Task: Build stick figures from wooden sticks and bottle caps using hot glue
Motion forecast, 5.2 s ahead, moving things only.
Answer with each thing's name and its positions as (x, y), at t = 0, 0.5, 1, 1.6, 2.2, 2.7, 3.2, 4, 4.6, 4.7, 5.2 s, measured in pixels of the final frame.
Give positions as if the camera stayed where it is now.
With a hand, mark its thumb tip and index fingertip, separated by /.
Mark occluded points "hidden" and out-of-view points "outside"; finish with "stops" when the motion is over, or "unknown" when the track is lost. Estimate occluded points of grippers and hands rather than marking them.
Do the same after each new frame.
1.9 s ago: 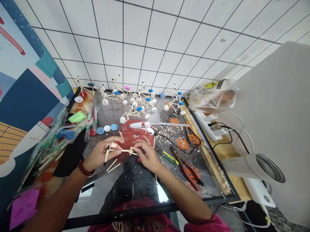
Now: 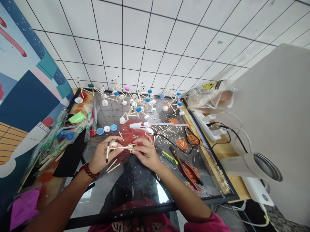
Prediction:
left hand: (122, 147)/(123, 149) (120, 146)/(121, 148) (120, 146)/(121, 148) (120, 146)/(121, 148) (120, 149)/(119, 138) (120, 148)/(108, 125) (120, 148)/(120, 136) stops
right hand: (133, 151)/(130, 151) (132, 152)/(135, 147) (131, 151)/(134, 151) (131, 151)/(133, 141) (132, 161)/(134, 135) (133, 160)/(135, 134) (135, 160)/(136, 134) (135, 160)/(137, 134) (136, 160)/(138, 134) (137, 159)/(138, 134) (138, 162)/(138, 135)

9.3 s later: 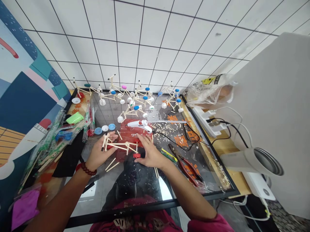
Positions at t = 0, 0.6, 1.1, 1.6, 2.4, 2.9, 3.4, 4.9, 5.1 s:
right hand: (134, 161)/(136, 133) (133, 162)/(136, 134) (134, 159)/(136, 134) (128, 151)/(132, 149) (130, 149)/(132, 151) (131, 145)/(128, 146) (131, 144)/(129, 146) (142, 147)/(140, 135) (132, 163)/(137, 133)

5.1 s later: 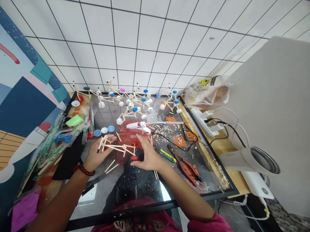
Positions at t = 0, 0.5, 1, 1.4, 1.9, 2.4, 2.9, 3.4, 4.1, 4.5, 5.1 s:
left hand: (114, 146)/(113, 137) (114, 146)/(113, 137) (115, 146)/(114, 137) (115, 146)/(114, 137) (115, 147)/(114, 137) (115, 147)/(114, 137) (115, 148)/(111, 133) (114, 152)/(112, 132) (110, 156)/(107, 129) (109, 156)/(107, 130) (112, 155)/(110, 129)
right hand: (131, 164)/(135, 135) (133, 161)/(134, 136) (131, 168)/(135, 136) (130, 167)/(135, 136) (131, 167)/(135, 136) (130, 166)/(135, 136) (132, 164)/(137, 134) (133, 162)/(136, 135) (133, 165)/(136, 134) (138, 166)/(138, 133) (138, 166)/(137, 136)

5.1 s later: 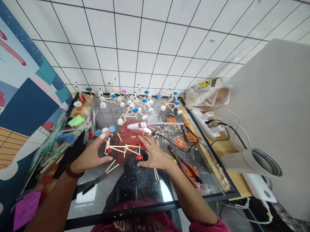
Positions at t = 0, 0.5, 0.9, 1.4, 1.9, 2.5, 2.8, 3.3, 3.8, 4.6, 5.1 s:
wooden stick tricycle with red bottle-cap wheels: (123, 149) (123, 147) (120, 145) (120, 146) (120, 146) (121, 146) (120, 146) (119, 145) (118, 145) (121, 143) (122, 143)
left hand: (113, 155)/(111, 129) (117, 148)/(116, 141) (115, 145)/(114, 137) (117, 147)/(112, 132) (117, 147)/(115, 136) (116, 151)/(111, 131) (116, 150)/(112, 132) (115, 148)/(107, 128) (108, 152)/(109, 134) (113, 147)/(111, 132) (113, 147)/(112, 133)
right hand: (138, 166)/(138, 136) (138, 159)/(136, 139) (132, 160)/(134, 137) (133, 161)/(136, 134) (134, 160)/(137, 133) (136, 161)/(139, 133) (137, 157)/(139, 133) (135, 156)/(139, 133) (135, 158)/(138, 132) (136, 155)/(140, 131) (137, 154)/(140, 131)

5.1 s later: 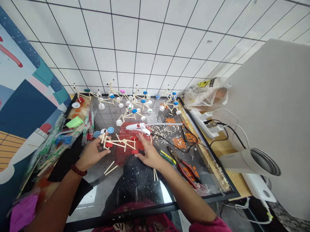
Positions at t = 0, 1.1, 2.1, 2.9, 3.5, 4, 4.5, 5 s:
wooden stick tricycle with red bottle-cap wheels: (120, 144) (120, 143) (119, 143) (120, 143) (118, 146) (118, 145) (120, 147) (122, 151)
left hand: (111, 148)/(110, 134) (110, 148)/(109, 134) (111, 148)/(108, 132) (111, 147)/(107, 131) (111, 149)/(110, 137) (111, 148)/(109, 134) (113, 147)/(112, 146) (118, 151)/(119, 152)
right hand: (136, 155)/(139, 132) (137, 156)/(139, 133) (134, 157)/(139, 132) (135, 157)/(139, 133) (134, 157)/(135, 135) (134, 158)/(136, 135) (132, 157)/(135, 148) (137, 147)/(133, 145)

